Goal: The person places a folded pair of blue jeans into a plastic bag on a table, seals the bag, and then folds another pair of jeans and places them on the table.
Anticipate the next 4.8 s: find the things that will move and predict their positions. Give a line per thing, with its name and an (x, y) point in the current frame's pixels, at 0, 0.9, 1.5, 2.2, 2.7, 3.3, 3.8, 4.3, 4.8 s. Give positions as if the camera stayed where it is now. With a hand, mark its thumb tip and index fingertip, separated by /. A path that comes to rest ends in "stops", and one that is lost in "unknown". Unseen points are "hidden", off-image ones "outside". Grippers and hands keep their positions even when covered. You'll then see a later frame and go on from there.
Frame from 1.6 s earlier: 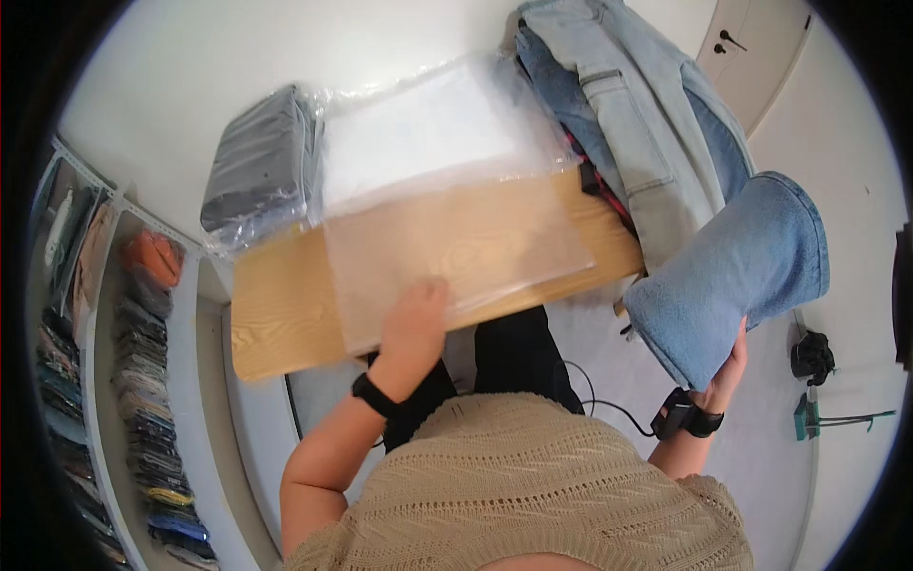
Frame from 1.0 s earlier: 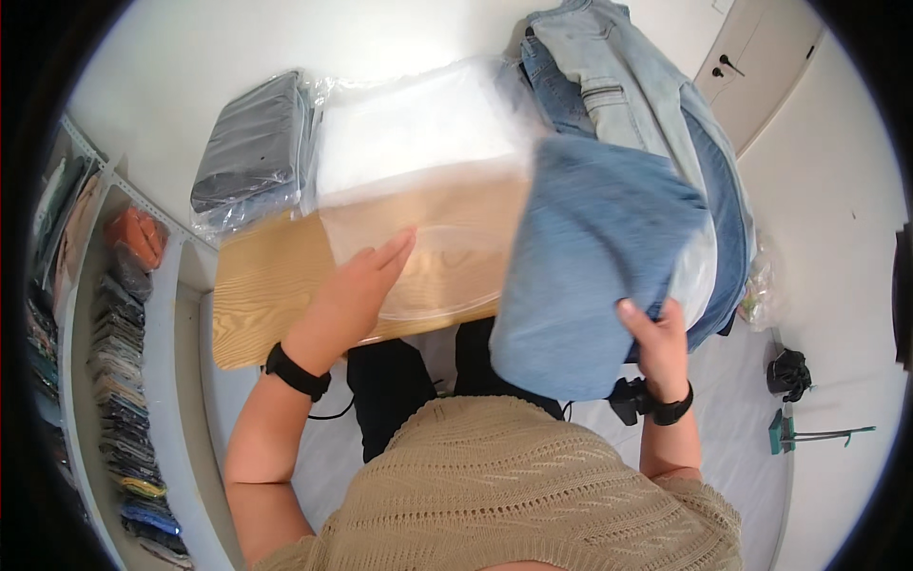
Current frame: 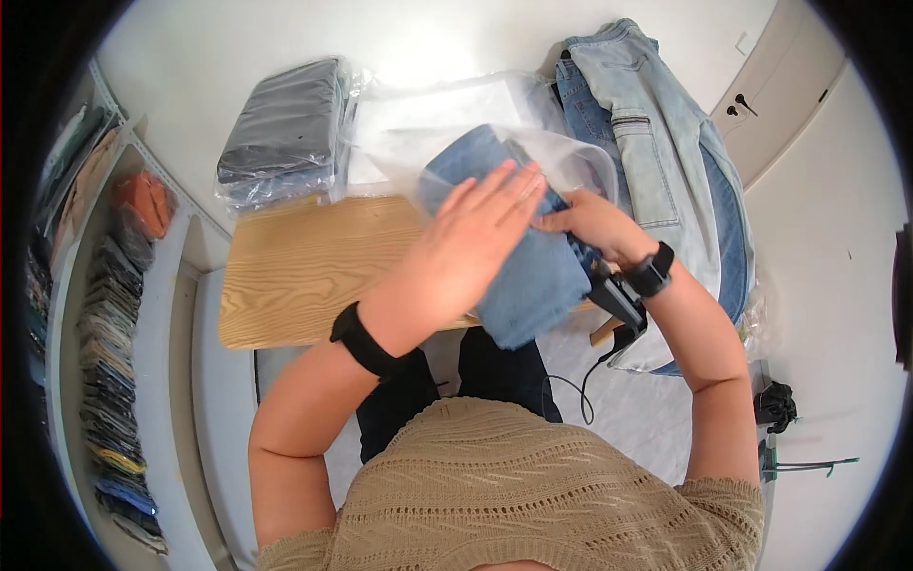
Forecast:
folded blue jeans: (519, 254) (506, 152) (498, 166) (462, 199) (463, 185) (446, 152) stops
clear plastic zip bag: (492, 164) (514, 172) (511, 180) (485, 223) (479, 222) (473, 206) (468, 209) (461, 221) (467, 233)
left hand: (485, 231)/(541, 181) (499, 311)/(544, 278) (475, 306)/(515, 273) (450, 338)/(484, 311) (440, 354)/(464, 325) (429, 349)/(461, 325) (396, 351)/(417, 341) (332, 355)/(341, 347) (358, 344)/(363, 357)
right hand: (535, 218)/(532, 210) (516, 134)/(530, 135) (504, 150)/(523, 150) (539, 193)/(551, 184) (502, 206)/(491, 212) (479, 154)/(473, 162) (473, 161)/(464, 166) (510, 380)/(485, 356) (607, 277)/(607, 285)

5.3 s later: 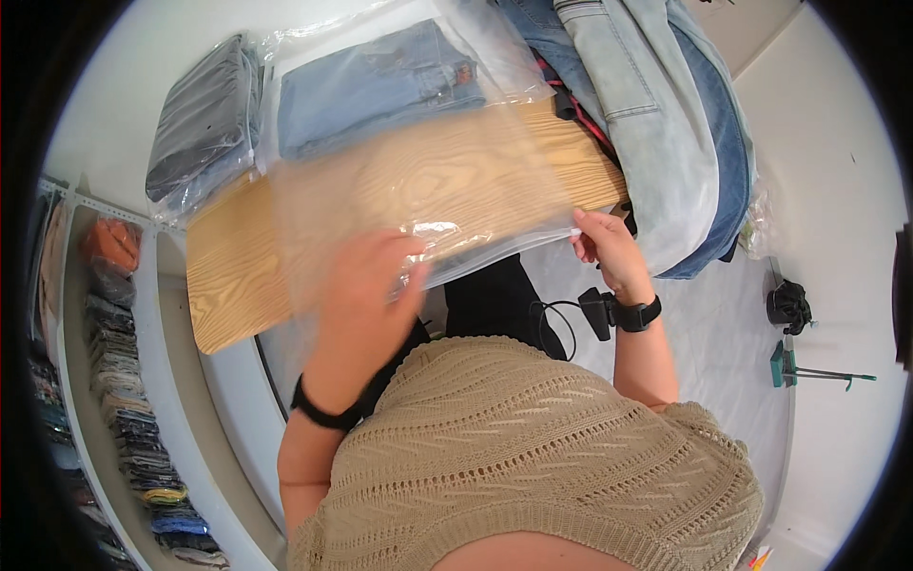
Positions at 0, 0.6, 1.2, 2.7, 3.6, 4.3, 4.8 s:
folded blue jeans: (378, 89) (378, 89) (378, 89) (372, 99) (385, 157) stops
clear plastic zip bag: (407, 171) (404, 159) (402, 159) (390, 167) (408, 206) (407, 216) (398, 162)
left hand: (418, 268)/(415, 246) (559, 239)/(558, 232) (372, 301)/(367, 296) (289, 165)/(292, 174) (302, 308)/(301, 269) (319, 349)/(330, 309) (261, 187)/(278, 221)
right hand: (577, 208)/(574, 236) (566, 206)/(572, 233) (575, 212)/(587, 236) (499, 114)/(496, 94) (547, 213)/(534, 186) (565, 262)/(545, 208) (536, 116)/(531, 139)

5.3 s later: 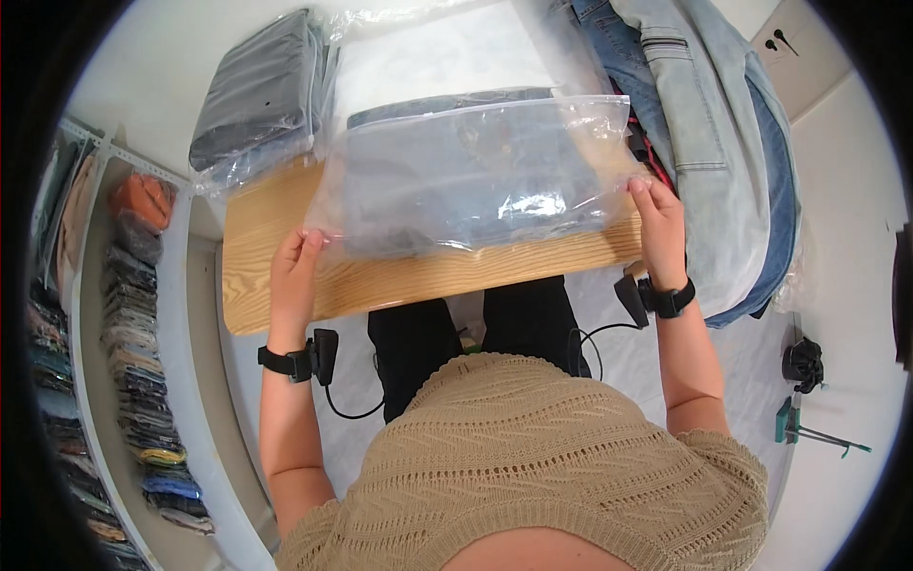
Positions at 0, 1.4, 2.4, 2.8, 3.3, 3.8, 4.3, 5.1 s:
clear plastic zip bag: (471, 177) (467, 159) (467, 175) (457, 163) stops
left hand: (313, 226)/(328, 236) (326, 220)/(341, 230) (326, 232)/(337, 237) (441, 222)/(440, 165) unknown
right hand: (634, 179)/(621, 182) (621, 130)/(606, 141) (504, 213)/(506, 176) (499, 196)/(497, 158) (499, 206)/(500, 171) (497, 196)/(495, 156) (495, 181)/(488, 133) (519, 207)/(523, 162)

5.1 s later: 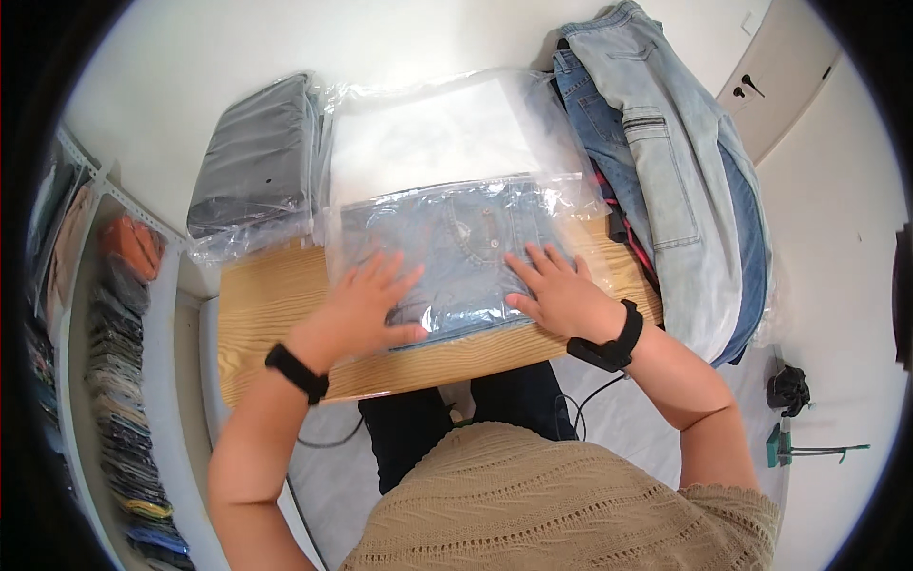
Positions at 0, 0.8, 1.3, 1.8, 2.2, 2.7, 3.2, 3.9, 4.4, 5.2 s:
folded blue jeans: (456, 258) (456, 258) (456, 258) (456, 258) (456, 258) (456, 258) (456, 258) (460, 246) (452, 209) (471, 291)
clear plastic zip bag: (462, 258) (462, 258) (462, 258) (462, 258) (462, 258) (462, 258) (462, 258) (466, 245) (456, 208) (475, 290)
left hand: (417, 330)/(416, 261) (415, 319)/(405, 270) (404, 184)/(403, 172) (418, 182)/(411, 183) (417, 190)/(409, 188) (340, 187)/(338, 183) (407, 340)/(396, 290) (362, 300)/(355, 263) (334, 213)/(336, 201) (347, 349)/(319, 286)
right hand: (508, 297)/(510, 251) (511, 289)/(509, 237) (464, 243)/(461, 192) (461, 250)/(466, 193) unknown

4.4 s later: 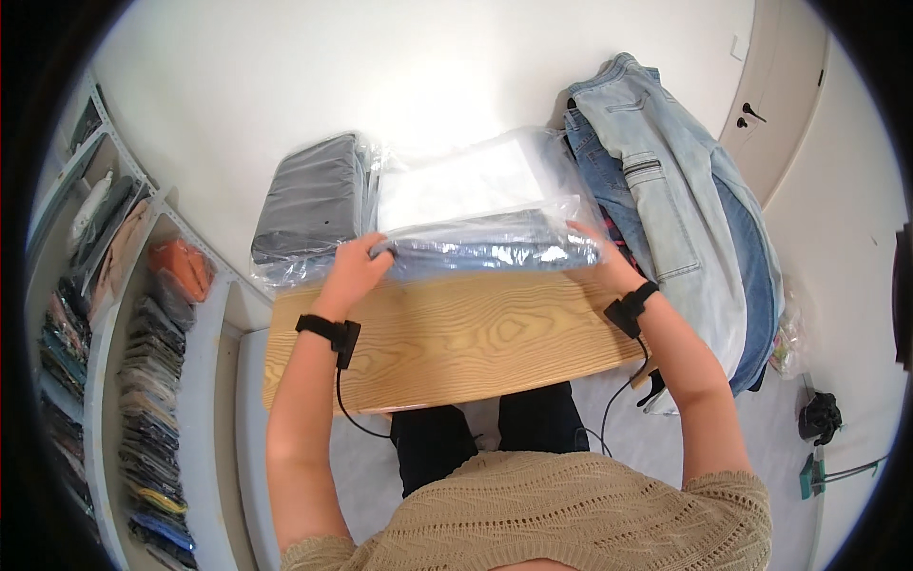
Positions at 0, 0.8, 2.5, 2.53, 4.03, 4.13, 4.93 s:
folded blue jeans: (482, 247) (494, 308) (494, 327) (495, 328) (444, 278) (394, 250) (300, 189)
clear plastic zip bag: (485, 246) (496, 305) (497, 328) (498, 328) (441, 279) (393, 250) (303, 191)
left hand: (387, 247)/(388, 239) (390, 353)/(372, 301) (403, 354)/(414, 348) (405, 356)/(414, 348) (376, 346)/(376, 319) (330, 324)/(327, 298) (308, 227)/(296, 223)
right hand: (574, 263)/(568, 221) (614, 301)/(612, 282) (614, 347)/(619, 345) (615, 349)/(621, 346) (593, 258)/(593, 234) (545, 194)/(545, 173) (537, 236)/(521, 224)

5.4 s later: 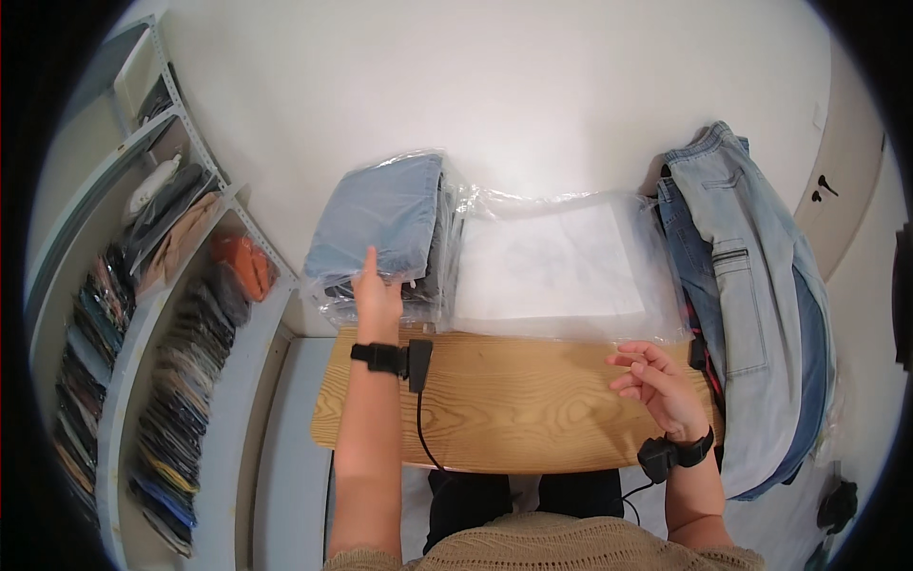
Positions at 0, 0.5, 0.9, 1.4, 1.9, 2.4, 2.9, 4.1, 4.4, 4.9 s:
pale blue cargo jeans: (753, 291) (753, 291) (750, 299) (812, 231) (767, 379) (756, 384) (762, 394) (642, 422) (621, 417) (624, 427)
left hand: (378, 251)/(370, 244) (377, 396)/(353, 370) (357, 434)/(336, 406) (372, 437)/(356, 407) (486, 427)/(481, 378) (699, 407)/(690, 397) (707, 366)/(707, 348) (487, 375)/(477, 350) (513, 357)/(506, 321) (539, 313)/(529, 295)
right hand: (636, 361)/(624, 345) (756, 263)/(748, 259) (723, 258)/(713, 255) (859, 234)/(852, 225) (839, 464)/(832, 461) (795, 500)/(788, 507) (801, 514)/(797, 503) (680, 505)/(667, 524) (707, 512)/(694, 518) (673, 516)/(668, 535)

